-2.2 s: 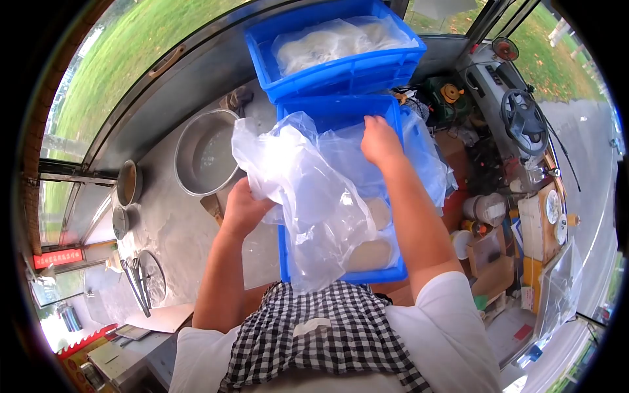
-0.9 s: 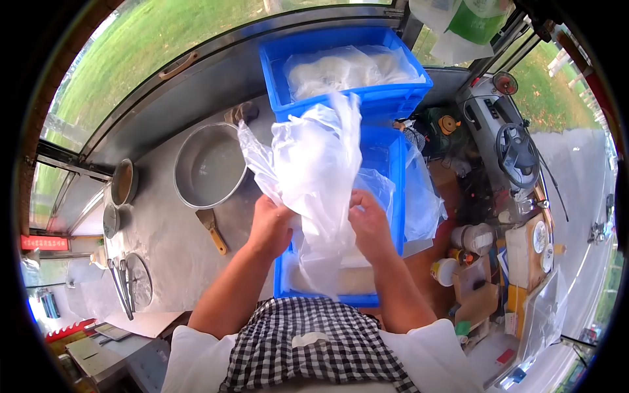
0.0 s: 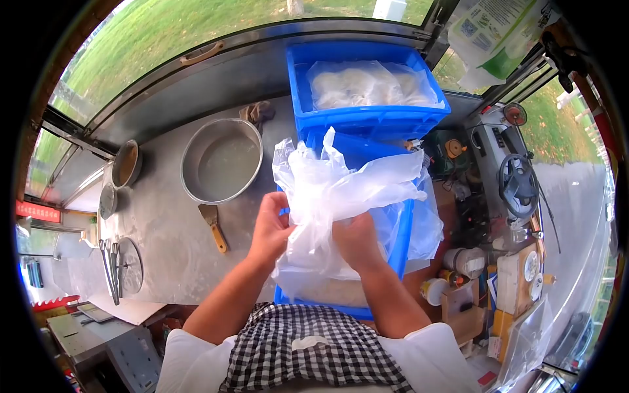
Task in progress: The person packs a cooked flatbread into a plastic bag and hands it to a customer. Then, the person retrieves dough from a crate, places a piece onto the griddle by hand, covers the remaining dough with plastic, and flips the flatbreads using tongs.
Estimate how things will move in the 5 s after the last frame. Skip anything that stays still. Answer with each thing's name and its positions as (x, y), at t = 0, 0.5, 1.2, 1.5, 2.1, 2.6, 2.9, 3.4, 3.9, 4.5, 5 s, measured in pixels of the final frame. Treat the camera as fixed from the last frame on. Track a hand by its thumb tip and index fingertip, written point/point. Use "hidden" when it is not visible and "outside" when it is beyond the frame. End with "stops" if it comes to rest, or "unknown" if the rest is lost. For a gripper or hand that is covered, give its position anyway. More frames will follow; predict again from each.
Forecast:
bunch of translucent plastic sheets: (324, 196) (303, 214) (234, 205) (224, 195) (314, 90) (303, 86) hidden hidden hidden hidden hidden
blue crate of round dough pieces: (367, 90) (367, 90) (358, 86) (361, 82) (392, 69) (375, 83) (365, 86) (368, 96) stops
left hand: (310, 222)/(292, 190) (287, 229)/(286, 210) (222, 214)/(222, 200) (212, 203)/(212, 190) (305, 77)/(310, 84) (285, 78)/(289, 83) (272, 84)/(277, 88) (294, 184)/(291, 178) (299, 236)/(293, 225) (292, 245)/(286, 233) (294, 245)/(287, 235)
right hand: (326, 218)/(332, 196) (301, 249)/(290, 225) (368, 104)/(363, 108) (370, 93)/(370, 98) (433, 83)/(437, 88) (405, 95)/(407, 100) (361, 98)/(365, 103) (413, 149)/(425, 147) (401, 251)/(409, 249) (401, 237)/(416, 225) (346, 224)/(360, 195)

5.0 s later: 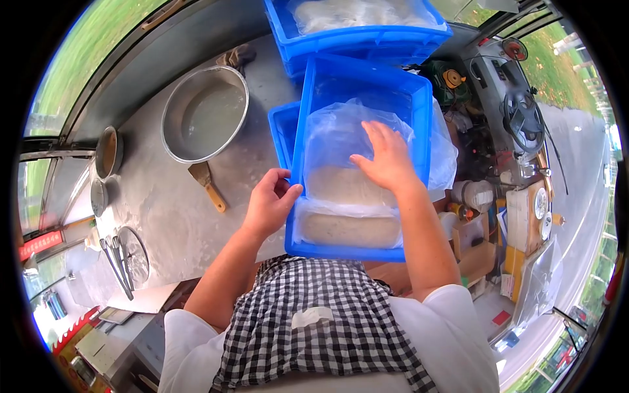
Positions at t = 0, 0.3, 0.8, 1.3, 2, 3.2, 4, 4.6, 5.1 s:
dough slab with plastic sheet: (352, 165) (352, 165) (351, 197) (350, 202) (350, 209) (353, 207) (358, 202) (356, 223) (344, 237)
right hand: (355, 156)/(367, 121) (360, 133)/(373, 108) (356, 217)/(361, 196) (362, 194)/(369, 174) (360, 199)/(366, 190) (370, 194)/(370, 191) (365, 196)/(364, 187) (371, 231)/(364, 216) (350, 231)/(342, 217)

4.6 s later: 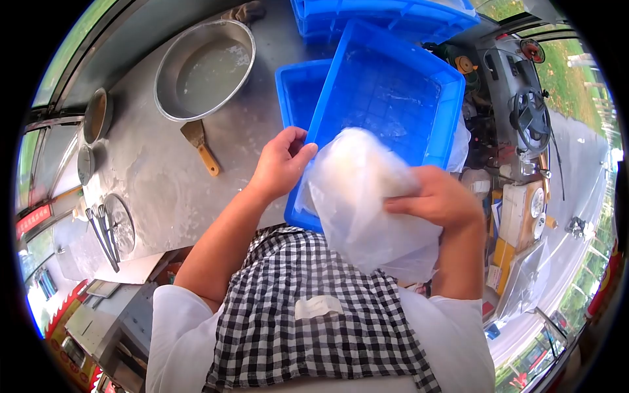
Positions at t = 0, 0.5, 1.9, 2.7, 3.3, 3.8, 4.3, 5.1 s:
blue crate with long dough slabs: (379, 133) (378, 139) (378, 132) (320, 162) stops
dough slab with plastic sheet: (369, 196) (349, 210) (363, 205) (363, 205) (363, 205) (363, 205) hidden hidden
left hand: (313, 147)/(309, 142) (314, 149)/(310, 143) (309, 149)/(306, 148) (202, 245)/(203, 240) (211, 283)/(212, 281) (225, 303)/(224, 299) (201, 330)/(202, 327) (204, 337)/(202, 334)
right hand: (389, 207)/(381, 190) (358, 205)/(350, 189) (434, 165)/(438, 164) (402, 239)/(417, 223) (234, 284)/(235, 280) (225, 269)/(227, 256) (191, 246)/(196, 228) (201, 235)/(206, 216)

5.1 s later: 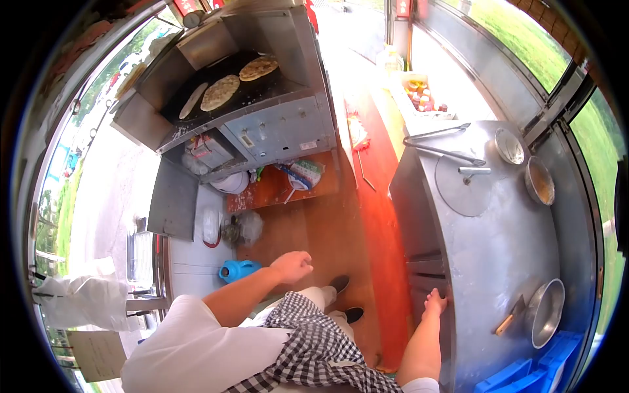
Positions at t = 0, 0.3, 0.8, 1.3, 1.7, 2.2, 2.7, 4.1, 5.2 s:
long metal tongs: (439, 144) (439, 144) (439, 144) (439, 144) (442, 133) (364, 1) (264, 90) (237, 88) (200, 111)
round golden-brown flatbread: (258, 68) (258, 68) (258, 68) (258, 68) (258, 68) (258, 68) (258, 68) (227, 72) (189, 99)
left hand: (310, 268)/(307, 260) (275, 190)/(269, 183) (253, 73)/(252, 75) (275, 114)/(276, 115) (253, 132)/(253, 132) (227, 132)/(228, 132) (211, 149)/(213, 148) (201, 156)/(203, 155) (198, 165)/(200, 164)
right hand: (433, 289)/(444, 292) (432, 293)/(442, 294) (370, 266)/(367, 267) (418, 121)/(427, 136) (424, 128)/(416, 128) (287, 31)/(320, 32) (242, 104)/(243, 111) (227, 97)/(227, 103) (199, 116)/(201, 121)

